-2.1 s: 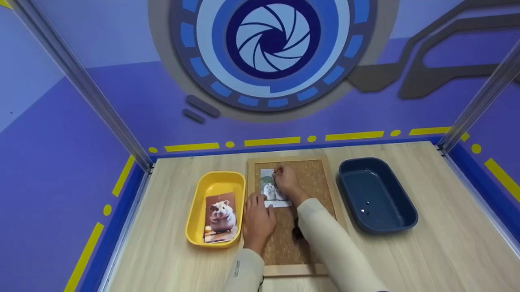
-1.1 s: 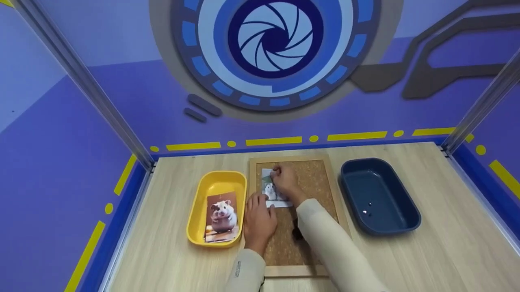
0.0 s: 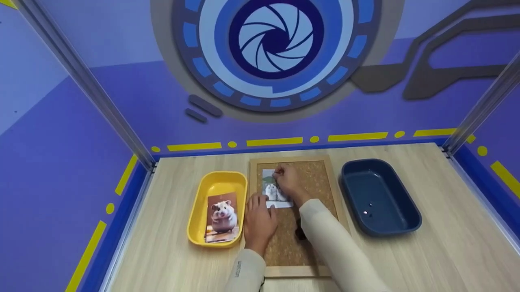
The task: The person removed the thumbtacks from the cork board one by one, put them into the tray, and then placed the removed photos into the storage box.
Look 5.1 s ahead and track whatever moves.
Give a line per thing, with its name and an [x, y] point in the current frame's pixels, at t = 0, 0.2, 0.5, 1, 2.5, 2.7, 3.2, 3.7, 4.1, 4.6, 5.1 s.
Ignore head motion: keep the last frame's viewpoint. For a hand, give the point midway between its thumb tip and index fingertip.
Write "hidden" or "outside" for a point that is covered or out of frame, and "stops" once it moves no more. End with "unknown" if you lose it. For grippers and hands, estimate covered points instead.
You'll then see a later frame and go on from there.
small metal thumbtack: [275, 172] [275, 173] [275, 172] [276, 171] [308, 189] [318, 192] [352, 196] [371, 194] [375, 202] [374, 215] [376, 215]
right hand: [278, 176] [278, 177] [278, 176] [278, 175] [311, 193] [322, 196] [354, 199] [374, 198] [379, 206] [378, 218] [379, 217]

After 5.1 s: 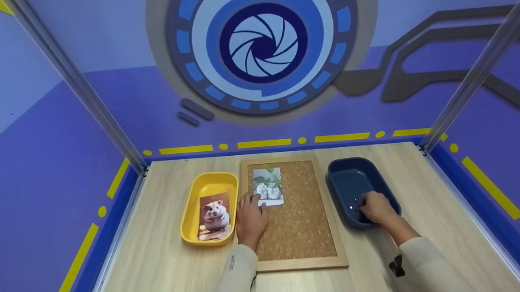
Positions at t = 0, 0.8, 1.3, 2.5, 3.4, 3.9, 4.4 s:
right hand: [363, 210] [357, 185] [327, 184] [284, 199] [283, 196] stops

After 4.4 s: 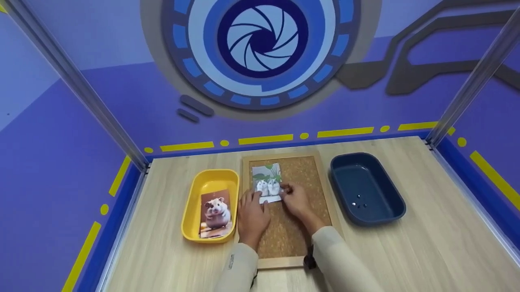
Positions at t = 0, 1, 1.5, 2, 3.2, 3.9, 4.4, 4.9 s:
left hand: [267, 199] [267, 199] [267, 199] [267, 199] [260, 212] [196, 218] stops

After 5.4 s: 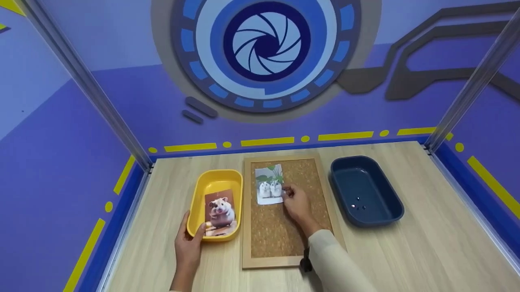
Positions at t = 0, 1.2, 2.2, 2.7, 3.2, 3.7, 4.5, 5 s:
photo of two white hamsters: [270, 184] [270, 183] [271, 181] [267, 181] [262, 179] [252, 178] [236, 182] [232, 187]
right hand: [285, 194] [286, 193] [286, 190] [284, 189] [281, 187] [271, 186] [256, 188] [252, 193]

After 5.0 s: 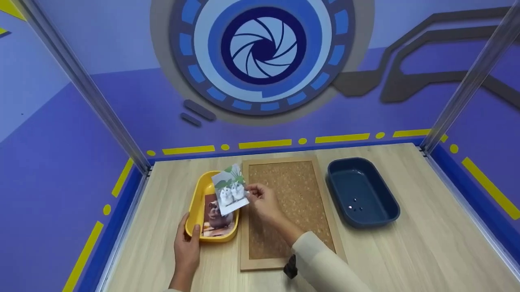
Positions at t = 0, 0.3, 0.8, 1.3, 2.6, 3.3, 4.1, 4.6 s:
photo of two white hamsters: [230, 189] [230, 190] [230, 192] [228, 194] [217, 211] stops
right hand: [250, 194] [250, 195] [248, 197] [244, 198] [229, 214] [231, 212] [264, 211] [288, 211]

